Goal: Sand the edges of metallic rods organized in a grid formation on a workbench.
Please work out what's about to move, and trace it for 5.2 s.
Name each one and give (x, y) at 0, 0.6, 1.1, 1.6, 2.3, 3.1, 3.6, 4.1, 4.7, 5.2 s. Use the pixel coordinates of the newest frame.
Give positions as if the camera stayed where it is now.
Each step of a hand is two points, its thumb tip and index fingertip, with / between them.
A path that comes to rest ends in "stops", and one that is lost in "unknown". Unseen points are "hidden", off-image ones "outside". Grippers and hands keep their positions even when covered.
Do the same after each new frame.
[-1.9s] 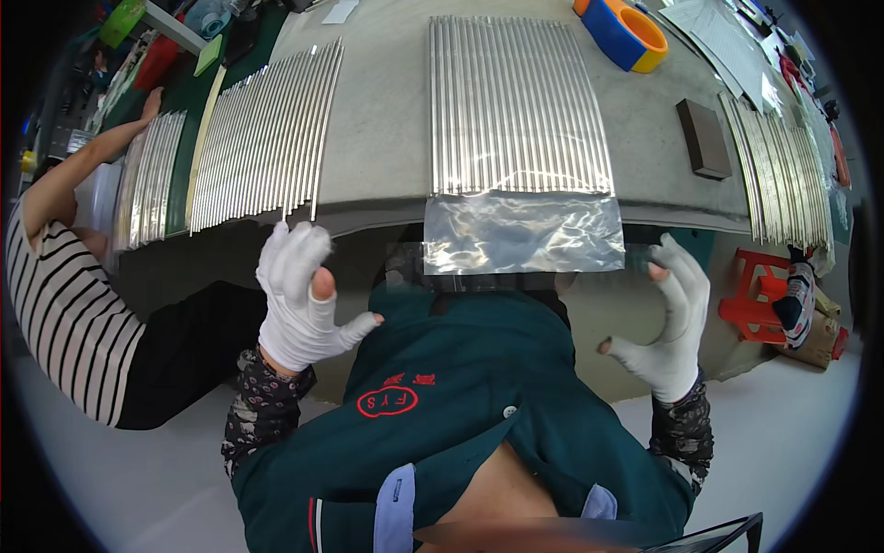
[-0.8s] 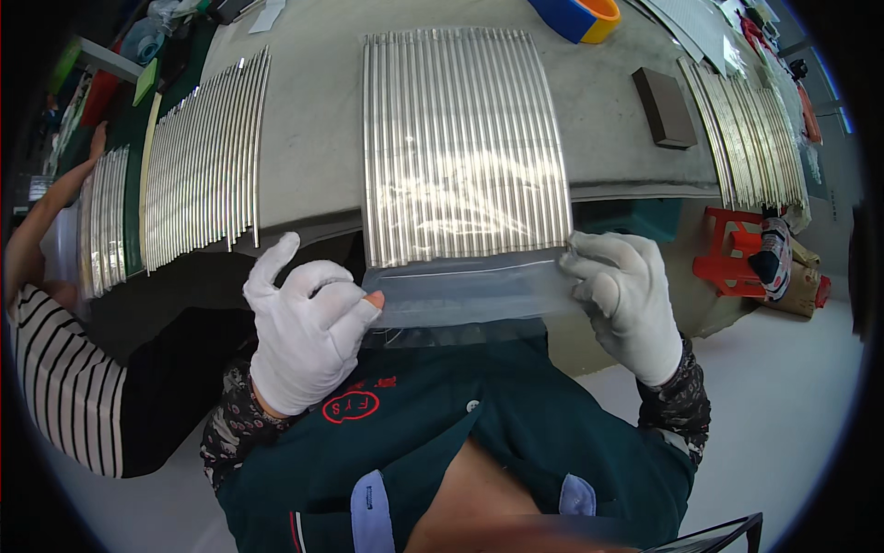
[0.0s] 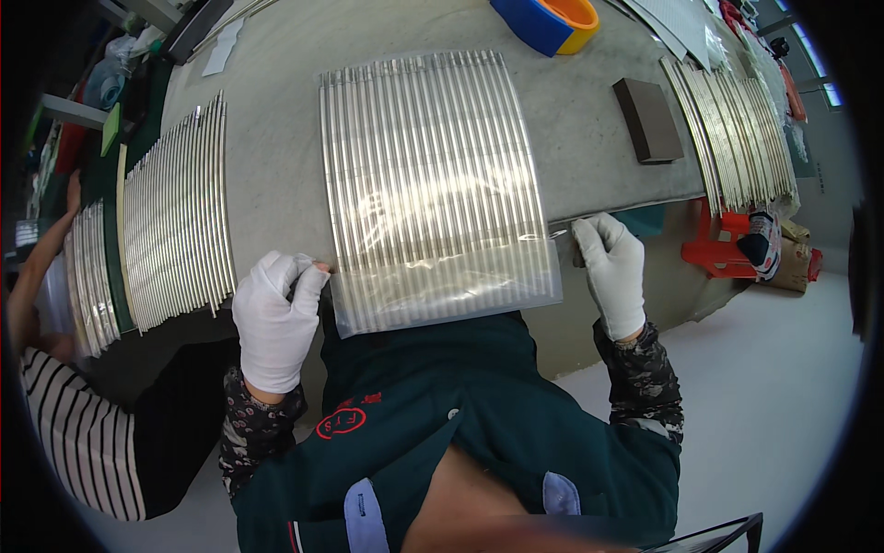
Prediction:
clear plastic pack of metal rods: (432, 182) (429, 178) (426, 184) (422, 177) (466, 181) (475, 169) (477, 158) (487, 157) (456, 206) (171, 260)
left hand: (318, 269)/(307, 274) (317, 263)/(309, 265) (312, 265)/(304, 266) (320, 249)/(312, 251) (414, 269)/(420, 251) (456, 252)/(491, 253) (456, 258)/(478, 231) (476, 243)/(486, 239) (438, 289)/(470, 258) (174, 357)/(180, 284)
right hand: (572, 229)/(571, 245) (536, 244)/(547, 247) (477, 286)/(462, 265) (529, 232)/(483, 235) (562, 253)/(533, 234) (572, 233)/(550, 214) (572, 219)/(548, 203) (569, 169)/(537, 163) (518, 263)/(496, 226) (223, 263)/(212, 224)

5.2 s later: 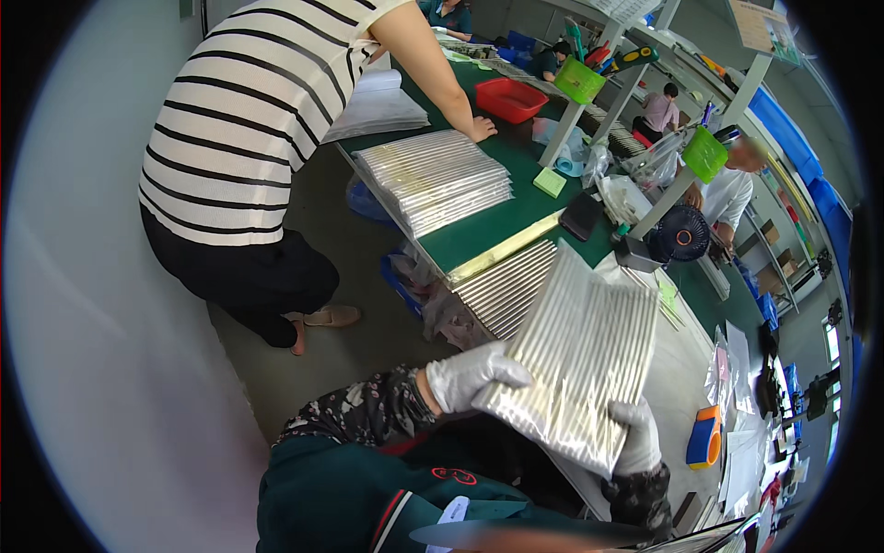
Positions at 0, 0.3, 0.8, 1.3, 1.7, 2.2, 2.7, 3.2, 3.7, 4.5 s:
clear plastic pack of metal rods: (577, 357) (493, 230) (432, 163) (432, 170) (429, 171) (441, 171) stops
left hand: (528, 381)/(556, 363) (427, 215)/(455, 218) (349, 134)/(369, 136) (372, 158)/(368, 159) (405, 166)/(392, 153) (435, 164)/(432, 158) (422, 194)/(419, 148) (378, 165)/(353, 157) (374, 173)/(350, 156) (666, 443)/(696, 441)
right hand: (612, 413)/(598, 379) (532, 258)/(512, 247) (446, 173)/(429, 177) (431, 176)/(425, 188) (488, 237)/(487, 248) (588, 316)/(583, 321) (643, 439)/(638, 439) (643, 447)/(637, 447) (627, 489)/(642, 477) (653, 526)/(681, 518)

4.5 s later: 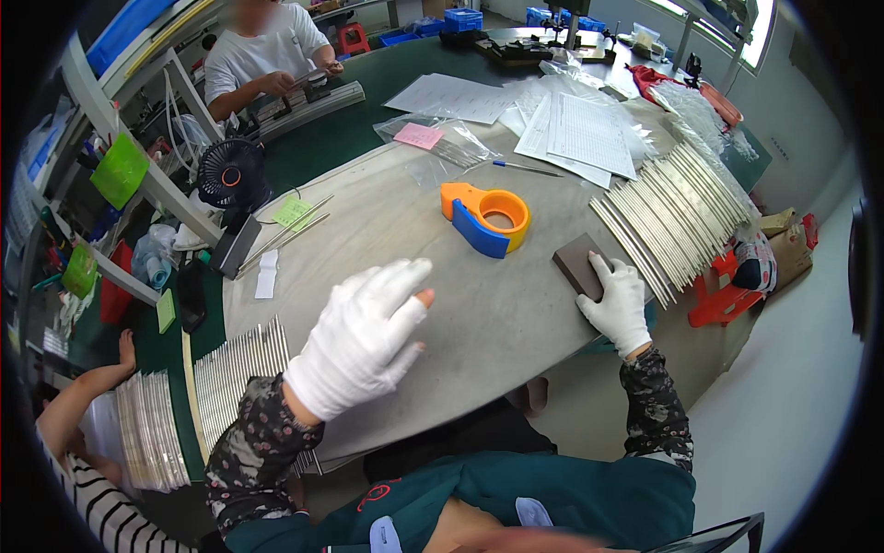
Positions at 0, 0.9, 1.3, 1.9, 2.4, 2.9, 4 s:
dark brown sanding block: (583, 267) (502, 130) stops
orange and blue tape dispenser: (486, 220) (381, 173) stops
large batch of metal rods: (648, 239) (644, 245) (642, 242) (545, 300) (461, 353) (480, 342) (474, 346)
small bunch of metal rods: hidden hidden hidden hidden (623, 242) (623, 242) (594, 261)
left hand: (410, 345)/(429, 297) (380, 195)/(381, 176) (436, 226)/(446, 194) (552, 328)/(562, 279) (482, 377)/(493, 315) (512, 365)/(520, 307) (483, 379)/(503, 325)
right hand: (582, 298)/(596, 253) (658, 209)/(664, 204) (657, 212)/(666, 224) (569, 254)/(582, 256) (507, 287)/(520, 286) (557, 279)/(555, 271) (594, 278)/(609, 265)

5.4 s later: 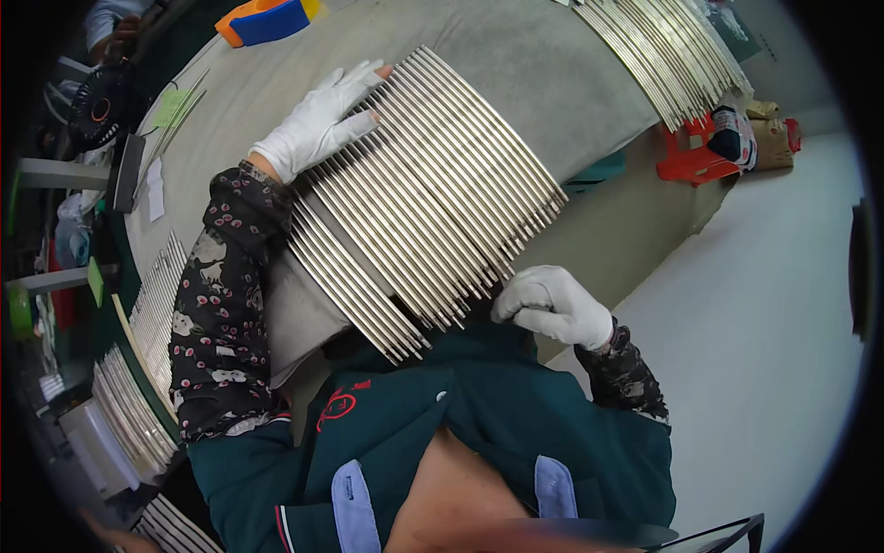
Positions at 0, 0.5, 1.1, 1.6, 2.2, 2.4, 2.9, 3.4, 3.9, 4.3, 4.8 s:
large batch of metal rods: (418, 205) (413, 198) (415, 194) (407, 191) (403, 190) (405, 195) (412, 184) (406, 192) (403, 190) (413, 192) (425, 191)
small bunch of metal rods: hidden hidden hidden hidden hidden hidden (632, 54) (619, 65) (571, 76) (512, 112) (533, 120)
left hand: (379, 115)/(385, 66) (363, 148)/(361, 90) (358, 201)/(366, 137) (353, 188)/(367, 130) (403, 189)/(430, 127) (451, 166)/(475, 112) (480, 138)/(499, 88) (429, 199)/(451, 141) (437, 197)/(465, 137) (506, 154)/(510, 93) (478, 121)/(494, 65)
right hand: (517, 311)/(510, 315) (482, 325)/(468, 324) (449, 358)/(428, 349) (446, 363)/(402, 349) (477, 329)/(449, 312) (502, 307)/(481, 293) (601, 180)/(592, 186) (605, 74)/(630, 71) (558, 93)/(589, 88) (542, 134)/(547, 124) (606, 171)/(605, 143)

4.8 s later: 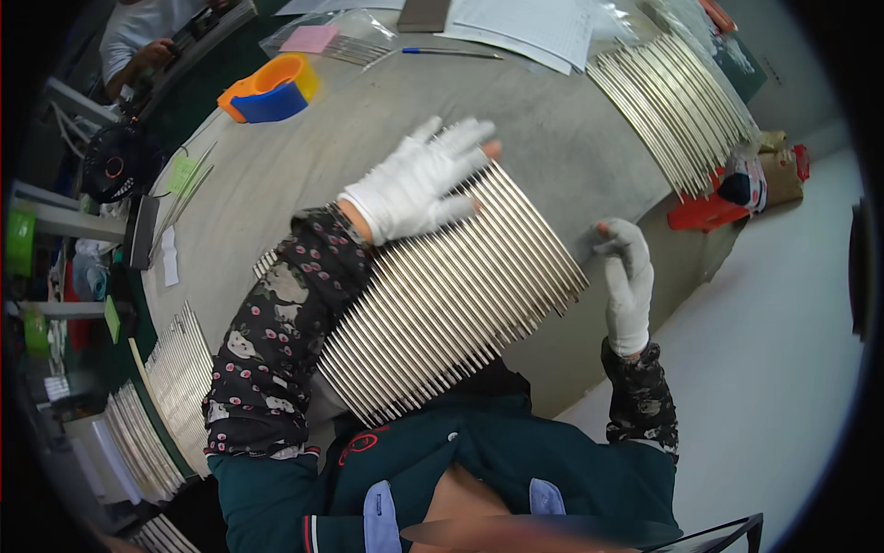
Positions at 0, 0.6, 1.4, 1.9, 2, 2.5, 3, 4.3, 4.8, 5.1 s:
dark brown sanding block: (424, 14) (424, 14) (412, 9) outside (446, 1) (596, 171) (607, 243) (616, 269) (618, 287) (597, 266)
left hand: (474, 211)/(491, 148) (452, 180)/(463, 123) (483, 226)/(496, 166) (497, 237)/(496, 187) (492, 225)/(501, 167) (472, 205)/(488, 148) stops
right hand: (601, 263)/(602, 231) (594, 288)/(608, 235) (421, 42)/(433, 7) (423, 11)/outside (458, 20)/outside (584, 198)/(608, 151) (595, 269)/(610, 222) (601, 297)/(620, 254) (605, 317)/(616, 272) (585, 298)/(597, 251)

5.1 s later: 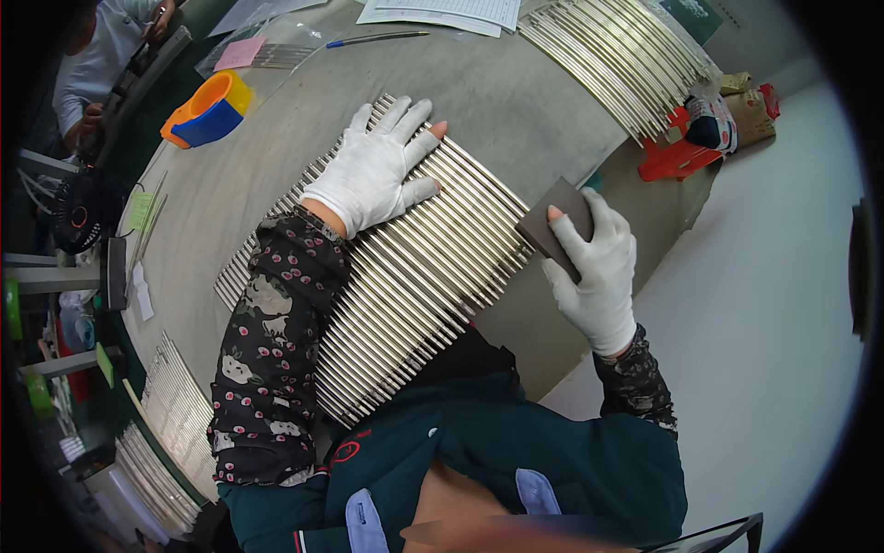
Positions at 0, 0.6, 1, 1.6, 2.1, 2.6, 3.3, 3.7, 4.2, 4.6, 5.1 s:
dark brown sanding block: (558, 225) (583, 237) (584, 254) (540, 217) (559, 232) (592, 250) (597, 265) (515, 204) (567, 258) (541, 242) (506, 217)
left hand: (430, 183)/(440, 126) (433, 176)/(440, 118) (436, 176)/(439, 118) (443, 170)/(446, 113) (452, 156)/(455, 103) (455, 152)/(456, 98) (453, 157)/(454, 102) (454, 161)/(455, 104) (450, 163)/(451, 107) (453, 160)/(452, 103) (458, 158)/(455, 104)
right hand: (553, 261)/(555, 210) (575, 274)/(579, 223) (584, 289)/(578, 241) (541, 254)/(536, 204) (552, 267)/(555, 217) (586, 286)/(592, 241) (589, 302)/(598, 255) (517, 244)/(514, 193) (563, 295)/(566, 245) (544, 277)/(537, 230) (508, 254)/(500, 202)

